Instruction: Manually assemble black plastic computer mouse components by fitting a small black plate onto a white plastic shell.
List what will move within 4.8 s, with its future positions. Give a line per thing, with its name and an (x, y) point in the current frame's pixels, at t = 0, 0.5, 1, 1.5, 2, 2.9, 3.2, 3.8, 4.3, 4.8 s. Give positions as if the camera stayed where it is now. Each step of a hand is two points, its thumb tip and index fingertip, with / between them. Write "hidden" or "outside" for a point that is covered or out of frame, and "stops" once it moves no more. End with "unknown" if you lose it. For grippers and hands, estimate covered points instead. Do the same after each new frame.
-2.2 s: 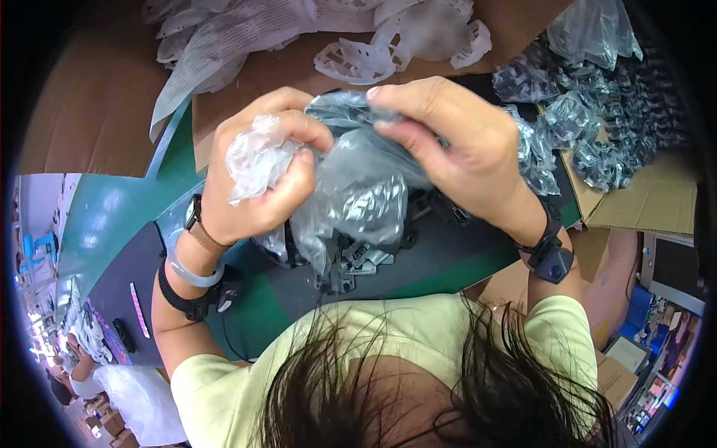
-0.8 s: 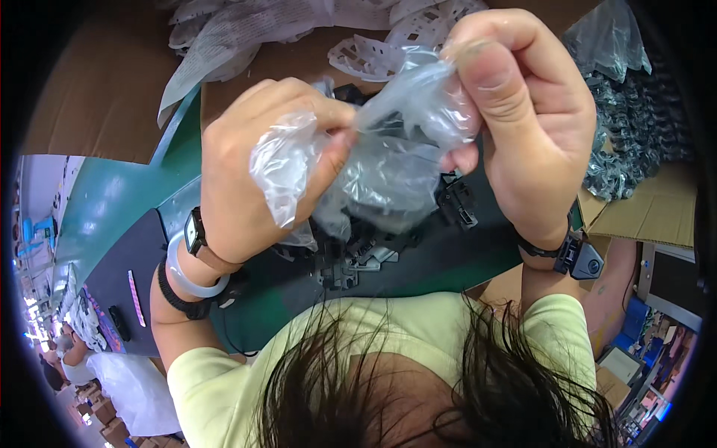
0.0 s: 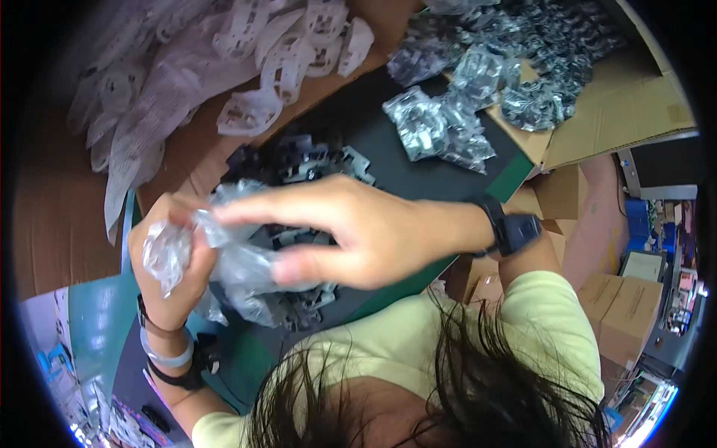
bunch of crumpled clear plastic bags: (218, 260) (211, 241) (230, 230) (225, 230) (212, 229) (232, 246) (206, 237) (129, 275) (198, 280) (156, 240)
small clear plastic parts bag: (482, 74) (478, 66) (238, 175) (279, 219) hidden hidden hidden hidden hidden hidden
small clear plastic parts bag: (420, 62) (420, 62) (420, 62) (420, 62) (355, 84) (262, 202) (232, 183) (178, 229) (243, 270) hidden
left hand: (207, 235)/(191, 235) (195, 231)/(186, 229) (256, 199)/(235, 145) (227, 194)/(219, 178) (165, 210)/(174, 170) (258, 204)/(242, 170) (199, 181)/(201, 178) (122, 237)/(114, 232) (172, 258)/(169, 254) (111, 280)/(93, 233)
right hand: (282, 263)/(234, 214) (464, 63)/(484, 41) (256, 197)/(236, 158) (259, 195)/(233, 124) (371, 92)/(355, 68) (247, 168)/(241, 158) (269, 171)/(272, 156) (165, 161)/(194, 154) (309, 234)/(292, 228) (414, 93)/(413, 94)

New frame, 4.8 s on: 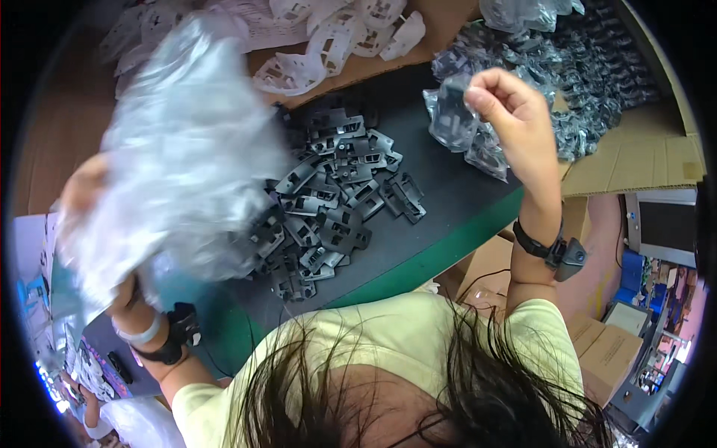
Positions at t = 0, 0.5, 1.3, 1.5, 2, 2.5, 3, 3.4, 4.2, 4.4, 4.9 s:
bunch of crumpled clear plastic bags: (174, 168) (253, 181) (213, 197) (191, 192) (164, 185) (204, 220) (155, 158) (194, 167) (511, 299) (510, 284) (520, 275)
small clear plastic parts bag: (454, 112) (303, 123) (269, 148) (290, 169) (265, 195) hidden hidden hidden hidden hidden hidden
small clear plastic parts bag: hidden hidden hidden hidden hidden (312, 94) (266, 88) hidden hidden hidden hidden
left hand: (114, 196)/(108, 147) (261, 117)/(260, 105) (207, 180)/(200, 161) (193, 187)/(183, 163) (157, 182)/(148, 165) (200, 208)/(194, 199) (127, 146)/(130, 133) (194, 110)/(205, 49) (437, 210)/(421, 133) (405, 239)/(392, 148) (330, 208)/(322, 126)
right hand: (463, 93)/(462, 94) (306, 45)/(289, 31) (290, 161)/(272, 95) (305, 154)/(300, 137) (367, 147)/(315, 154) (337, 116)/(317, 81) outside (208, 192)/(127, 150) (512, 304)/(513, 304) (513, 301)/(511, 300) (523, 265)/(522, 294)

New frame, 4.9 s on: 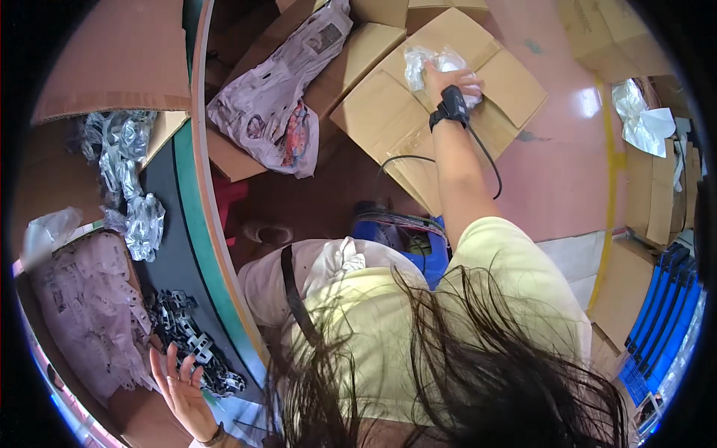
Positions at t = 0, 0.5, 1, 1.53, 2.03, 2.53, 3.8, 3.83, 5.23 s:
bunch of crumpled clear plastic bags: (443, 71) (437, 81) (457, 92) (456, 107) hidden hidden hidden hidden hidden
printed packing paper sheet: (81, 330) (81, 330) (81, 330) (81, 330) (81, 330) (136, 331) (101, 285) (83, 266) hidden
large cardboard box of white shells: (90, 319) (90, 319) (90, 319) (90, 319) (90, 319) (90, 319) (90, 319) (90, 319) (115, 319)
left hand: (171, 371)/(146, 350) (178, 361)/(165, 334) (197, 387)/(185, 363) (196, 379)/(187, 358) (196, 385)/(182, 368) (162, 372)/(147, 370) (183, 416)/(180, 427) (188, 412)/(185, 423) (169, 388)/(169, 386)
right hand: (428, 64)/(474, 75) (420, 83)/(445, 73) (441, 85)/(431, 83) (458, 91)/(464, 86) (90, 310)/(78, 307) (91, 263)/(83, 243) unknown

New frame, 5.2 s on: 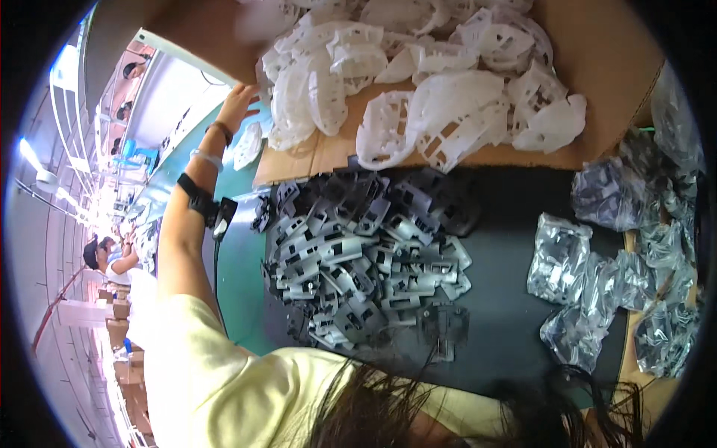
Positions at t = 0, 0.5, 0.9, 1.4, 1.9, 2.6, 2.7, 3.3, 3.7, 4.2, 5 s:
large cardboard box of white shells: (414, 73) (392, 38) (396, 28) (414, 5) (417, 7) (406, 17) (403, 22) (390, 14) (406, 10) (410, 14) (370, 41)
white plastic mouse shell: (248, 146) (248, 146) (248, 146) (248, 146) (248, 131) (259, 96) (253, 102) (241, 186) (240, 201) stops
left hand: (258, 86)/(261, 83) (265, 84)/(270, 85) (291, 77)/(289, 61) (284, 79)/(279, 62) (273, 141)/(273, 119) (288, 97)/(270, 81) (279, 102)/(260, 84) (296, 214)/(294, 153) (302, 74)/(287, 61) (319, 65)/(296, 60) (276, 94)/(276, 90)
right hand: (564, 285)/(573, 275) (560, 351)/(570, 335) outside/(373, 409) (260, 45)/(261, 42) (266, 29)/(264, 28) (250, 31)/(252, 24) (251, 34)/(254, 26) (257, 40)/(259, 39) (259, 45)/(260, 43) (308, 26)/(319, 13) (227, 64)/(199, 66)

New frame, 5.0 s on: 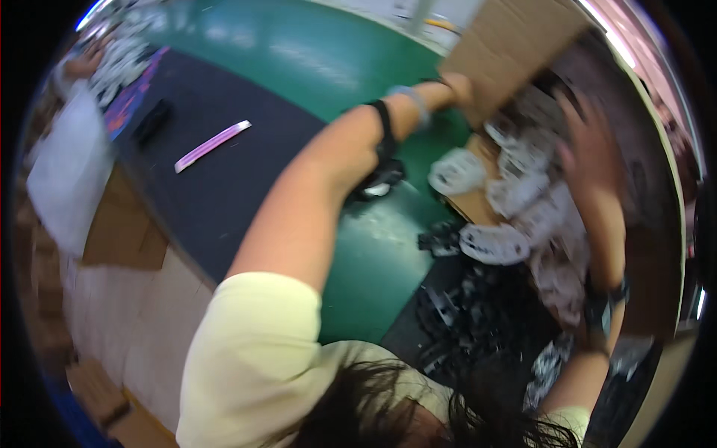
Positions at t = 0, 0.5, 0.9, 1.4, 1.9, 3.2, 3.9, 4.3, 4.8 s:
large cardboard box of white shells: (560, 174) (588, 198) (601, 201) (608, 197) (596, 202) (591, 189) (584, 184) (588, 203) (586, 217)
white plastic mouse shell: (457, 171) (453, 156) (480, 198) (511, 248) stops
pink sticker strip: (212, 146) (212, 146) (212, 146) (212, 146) (212, 146) (508, 93) (515, 96) (514, 94) (497, 87)
left hand: (475, 102)/(471, 92) (479, 136)/(474, 104) (485, 222)/(483, 176) (523, 237)/(540, 200) (311, 114)/(312, 91) (507, 90)/(494, 94) (515, 94)/(501, 98) stops
right hand: (578, 140)/(574, 101) (537, 76)/(536, 72) (541, 95)/(525, 78) (555, 94)/(544, 74) (562, 79)/(561, 75) (571, 61)/(574, 63) (566, 55)/(571, 58) (554, 46)/(557, 47) (549, 41)/(552, 43)

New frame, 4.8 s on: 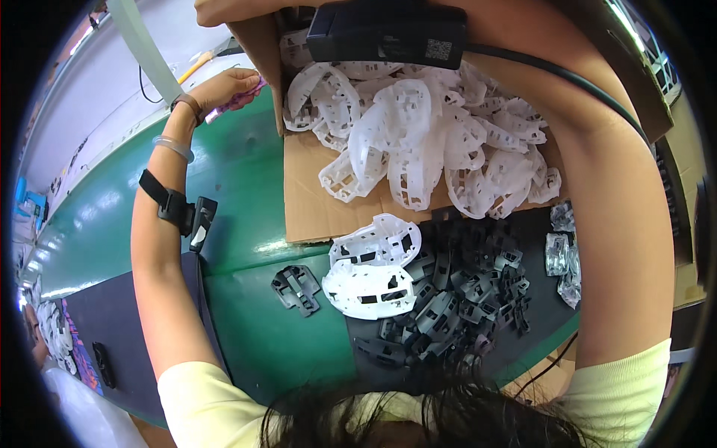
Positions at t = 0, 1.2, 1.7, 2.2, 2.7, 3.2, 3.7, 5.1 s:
large cardboard box of white shells: (431, 106) (427, 94) (421, 103) (425, 100) (422, 100) (438, 97) (453, 85) (453, 85)
pink sticker strip: (237, 101) (250, 93) (248, 90) (247, 87) (252, 87) (258, 82) (244, 86) (242, 126)
small black plastic plate: (297, 289) (297, 289) (297, 289) (297, 289) (297, 289) (297, 289) (297, 289) (451, 281)
left hand: (261, 79)/(257, 96) (260, 79)/(255, 95) (261, 76)/(256, 88) (243, 81)/(238, 95) (251, 79)/(241, 96) (261, 76)/(253, 90) (243, 82)/(243, 85) (451, 319)/(440, 270)
right hand: (217, 15)/(225, 10) (212, 41)/(251, 32) (241, 35)/(241, 32) (252, 38)/(247, 35) (235, 38)/(246, 37) (230, 27)/(263, 32) (325, 132)/(314, 77) (465, 307)/(460, 264)

